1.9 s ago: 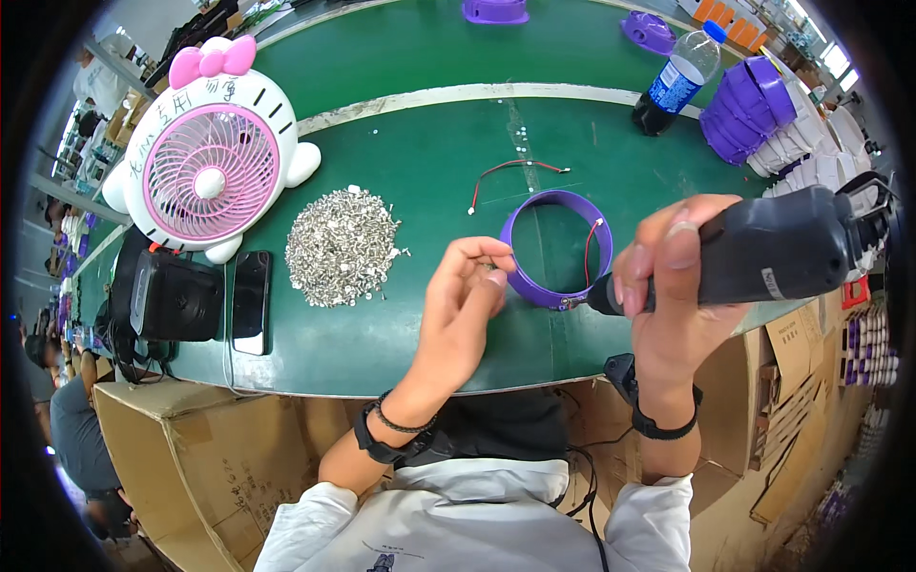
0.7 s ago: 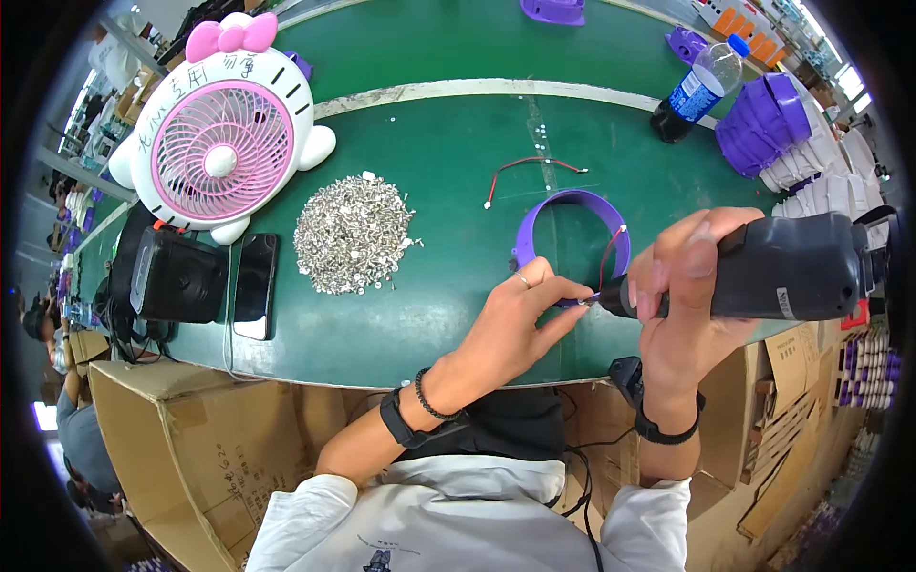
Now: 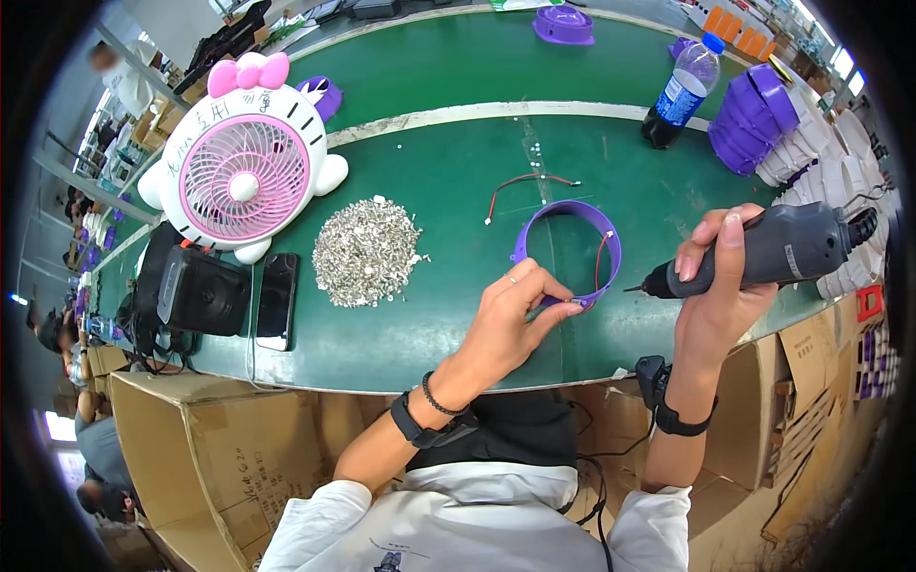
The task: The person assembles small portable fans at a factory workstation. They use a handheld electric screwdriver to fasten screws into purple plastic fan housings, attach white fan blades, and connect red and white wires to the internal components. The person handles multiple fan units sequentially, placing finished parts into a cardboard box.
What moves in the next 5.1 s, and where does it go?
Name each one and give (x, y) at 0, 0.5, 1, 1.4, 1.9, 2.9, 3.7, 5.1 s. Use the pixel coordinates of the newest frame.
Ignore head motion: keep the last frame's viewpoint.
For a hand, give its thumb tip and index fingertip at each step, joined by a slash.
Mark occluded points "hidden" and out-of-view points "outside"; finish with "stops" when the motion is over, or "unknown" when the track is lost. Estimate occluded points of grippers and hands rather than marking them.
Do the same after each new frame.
dark grey electric screwdriver: (759, 252) (844, 271) (844, 271) (844, 271) (844, 271) (844, 271) (822, 253) (596, 286)
purple ring housing: (568, 255) (565, 256) (567, 250) (618, 286) (821, 401) (750, 194) stops
purple ring housing: (322, 99) (322, 99) (322, 99) (322, 99) (322, 99) (385, 81) (527, 344) (438, 294)
white fan blade: (313, 93) (313, 93) (313, 93) (313, 93) (313, 93) (376, 77) (529, 321) (477, 280)
red wire with white connector: (598, 262) (598, 269) (598, 255) (539, 357) (514, 167) stops
left hand: (574, 309)/(568, 296) (397, 251)/(385, 248) (566, 313)/(572, 292) (483, 299)/(487, 276) (489, 221)/(487, 189) (381, 95)/(381, 79) (467, 329)/(483, 322) (544, 342)/(544, 325)
right hand: (724, 219)/(732, 214) (678, 267)/(699, 236) (594, 306)/(600, 278) (632, 351)/(649, 335) (795, 443)/(799, 440) (770, 369)/(777, 366) (767, 268)/(825, 240) (579, 259)/(593, 259)

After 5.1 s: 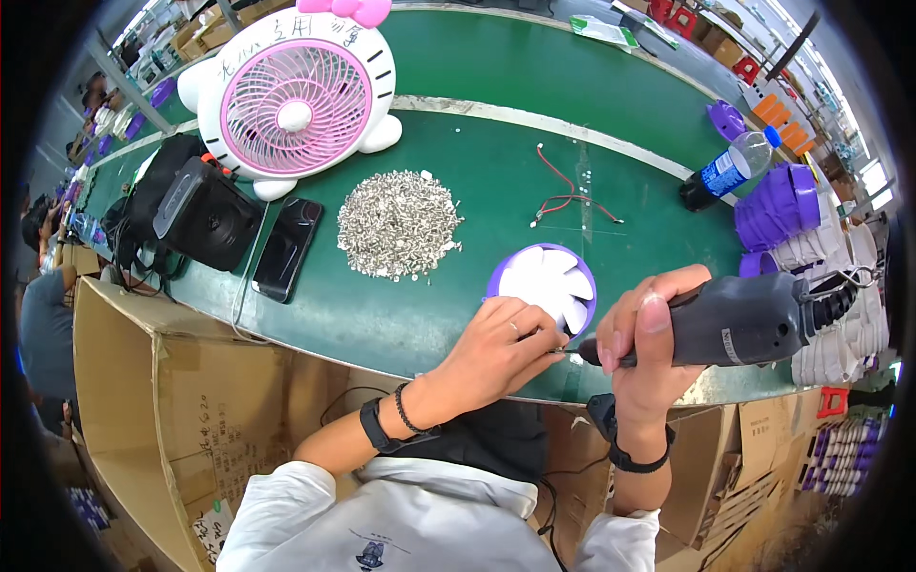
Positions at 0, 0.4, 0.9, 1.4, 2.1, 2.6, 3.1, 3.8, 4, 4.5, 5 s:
dark grey electric screwdriver: (708, 323) (712, 328) (720, 351) (721, 355) (720, 333) (712, 359) (737, 372) (695, 351) (697, 356) (733, 369) (709, 363)
left hand: (554, 361)/(561, 345) (556, 361)/(562, 345) (556, 361)/(565, 343) (557, 360)/(565, 344) (556, 360)/(566, 342) (559, 363)/(568, 344) (544, 349)/(543, 329) (542, 364)/(546, 345) stops
right hand: (647, 295)/(651, 297) (670, 301)/(655, 301) (679, 326)/(669, 310) (702, 333)/(673, 320) (694, 311)/(673, 300) (655, 339)/(663, 318) (741, 350)/(703, 319) (651, 317)/(644, 302) (635, 326)/(644, 309) (743, 350)/(701, 314) (679, 340)/(664, 315)

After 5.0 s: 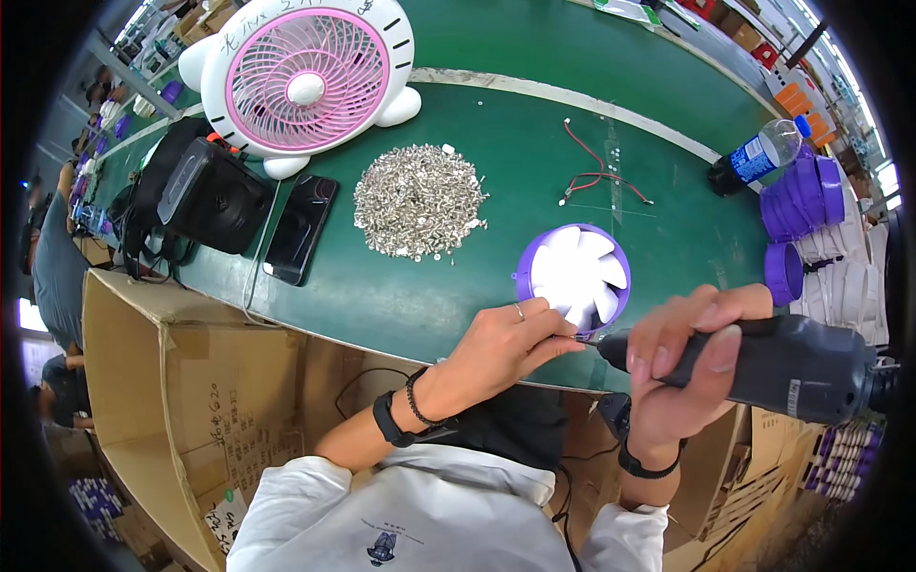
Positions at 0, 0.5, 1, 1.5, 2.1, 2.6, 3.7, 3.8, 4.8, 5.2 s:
dark grey electric screwdriver: (751, 363) (739, 354) (739, 352) (734, 360) (783, 358) (838, 344) stops
purple ring housing: (574, 279) (574, 280) (575, 280) (573, 282) (576, 282) (574, 280) (573, 274) (573, 273) (578, 323) (660, 398)
white fan blade: (578, 273) (580, 275) (580, 275) (579, 275) (580, 273) (579, 275) (575, 269) (577, 269) (579, 318) (639, 404)
red wire with white connector: hidden hidden hidden hidden (591, 341) (592, 345) (557, 339) (558, 340) (550, 180) (550, 180)
left hand: (572, 350)/(567, 332) (573, 351)/(569, 333) (575, 352)/(567, 334) (576, 352)/(565, 335) (574, 351)/(573, 328) (532, 361)/(533, 331) (536, 324)/(551, 295) (539, 324)/(552, 299) (527, 375)/(539, 368) (612, 472)/(654, 491)
right hand: (730, 340)/(709, 309) (701, 327)/(693, 304) (713, 326)/(696, 301) (707, 322)/(679, 312) (805, 337)/(777, 306) (719, 336)/(730, 315) (562, 354)/(573, 347) (563, 357)/(574, 348) (585, 360)/(638, 307) (673, 455)/(671, 377)

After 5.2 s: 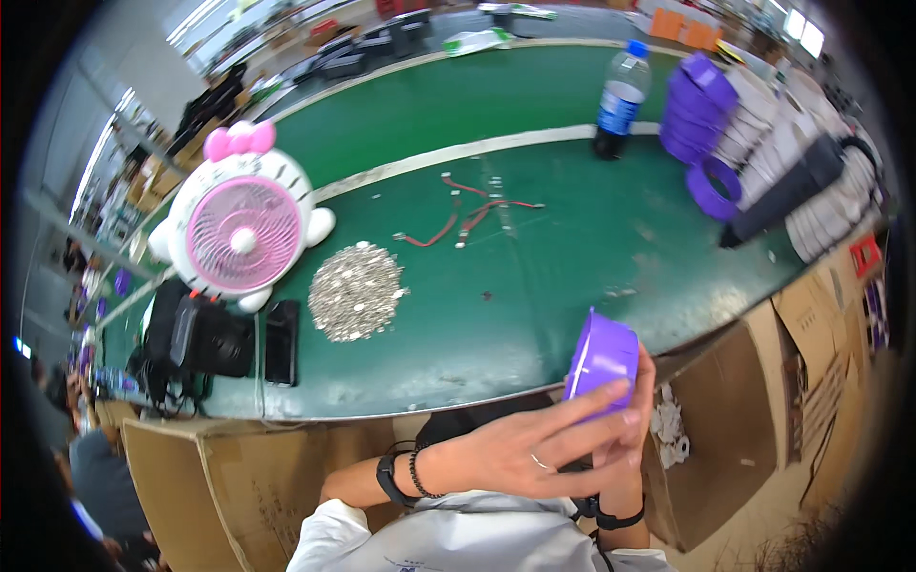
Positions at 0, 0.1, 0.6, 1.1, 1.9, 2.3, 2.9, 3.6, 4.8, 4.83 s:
purple ring housing: (603, 366) (626, 388) (675, 441) (669, 415) (659, 411) hidden hidden (650, 445) (684, 427) (685, 426)
white fan blade: (587, 380) (610, 392) (676, 440) (673, 419) hidden hidden hidden (644, 443) (685, 428) (685, 428)
left hand: (586, 449)/(624, 451) (614, 480)/(657, 478) (672, 429)/(680, 403) (657, 420)/(650, 393) (649, 415)/(647, 393) (635, 390)/(635, 360) (630, 396)/(633, 355) (635, 432)/(651, 403) (677, 412)/(689, 390) (677, 411)/(690, 390)
right hand: (633, 411)/(627, 342) (657, 438)/(637, 368) (716, 448)/(691, 415) (657, 435)/(687, 418) (635, 415)/(681, 387) (601, 371)/(640, 322) (585, 378)/(614, 327) (665, 452)/(655, 421) (688, 433)/(707, 431) (690, 435)/(710, 432)

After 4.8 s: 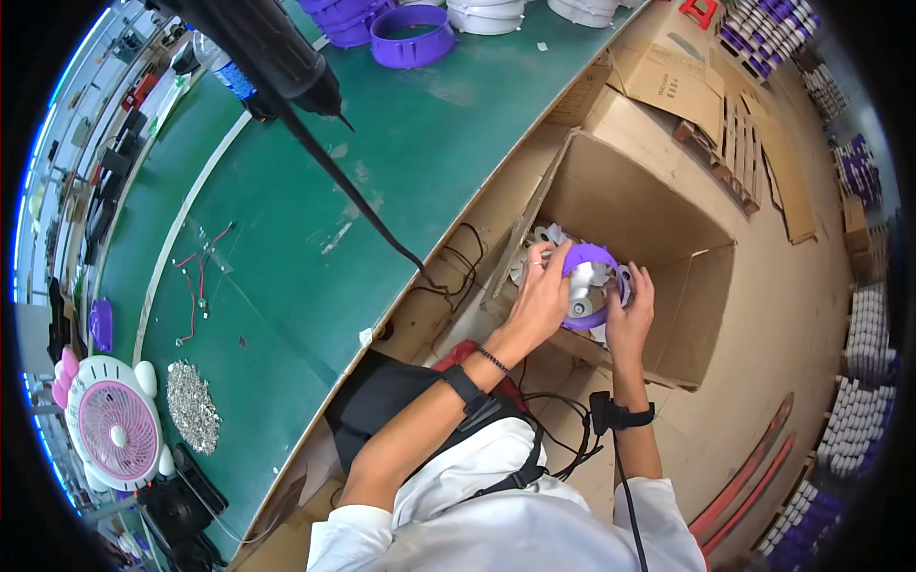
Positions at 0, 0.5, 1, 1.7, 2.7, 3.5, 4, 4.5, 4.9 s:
dark grey electric screwdriver: (265, 46) (265, 46) (265, 46) (265, 46) (265, 46) (265, 46) (265, 46) (265, 46) (494, 29)
purple ring housing: (587, 286) (476, 413) (166, 195) (170, 162) outside outside stops
purple ring housing: hidden hidden hidden hidden (61, 358) (61, 358) (124, 320) (106, 270) (210, 383)
red wire with white connector: hidden hidden hidden hidden hidden hidden hidden (97, 218) (225, 371)
left hand: (564, 278)/(563, 246) (438, 393)/(437, 359) (140, 217)/(159, 221) (181, 185)/(177, 175) outside (162, 214)/(176, 229) (148, 291)/(136, 296) (167, 264)/(158, 281) (250, 384)/(247, 359)
right hand: (605, 286)/(627, 267) (555, 414)/(529, 342) (477, 415)/(449, 378) (435, 388)/(415, 355) (476, 362)/(471, 344) (424, 407)/(393, 382) (396, 350)/(384, 329) (348, 277)/(421, 120) (249, 116)/(283, 12)

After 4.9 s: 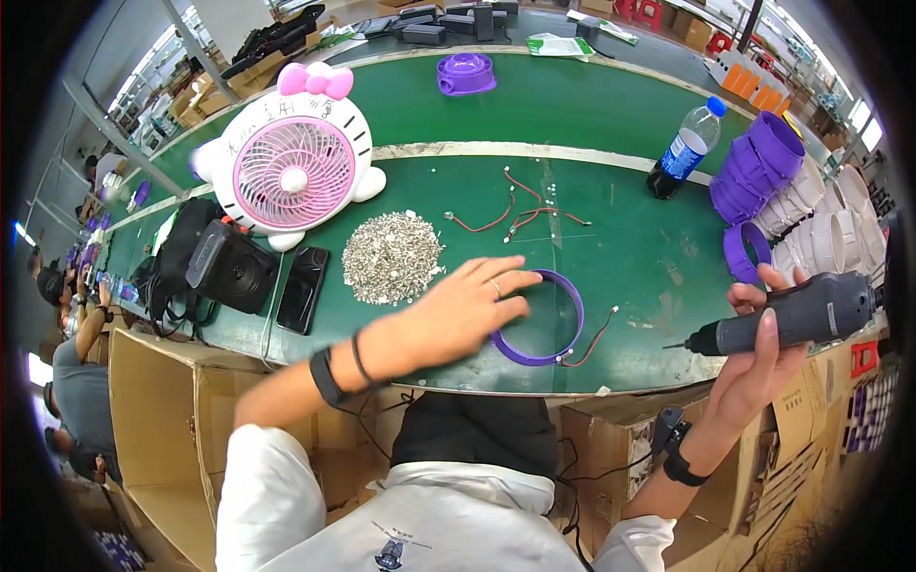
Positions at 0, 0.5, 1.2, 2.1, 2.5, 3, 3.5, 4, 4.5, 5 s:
dark grey electric screwdriver: (787, 317) (667, 293) (671, 311) (676, 327) (707, 341) (692, 336) (697, 342) (699, 349) (712, 349) (798, 267)
purple ring housing: (537, 316) (533, 307) (535, 307) (538, 310) (539, 310) (541, 317) (548, 318) (550, 318) (557, 316) (559, 317)
red wire with white connector: (594, 343) (590, 325) (590, 324) (589, 321) (588, 324) (578, 314) (591, 323) (597, 326) (604, 323) (604, 333)
left hand: (492, 320)/(522, 311) (572, 361)/(573, 345) (571, 362)/(576, 345) (571, 363)/(575, 344) (572, 362)/(573, 351) (532, 359)/(531, 340) (567, 372)/(569, 356) (568, 371)/(570, 354) (570, 369)/(572, 354) (414, 265)/(409, 244)
right hand: (767, 312)/(793, 267) (642, 299)/(663, 286) (638, 308)/(661, 296) (620, 319)/(652, 307) (671, 326)/(687, 307) (646, 330)/(658, 303) (648, 325)/(660, 306) (631, 327)/(655, 311) (658, 330)/(671, 306) (634, 335)/(668, 300)

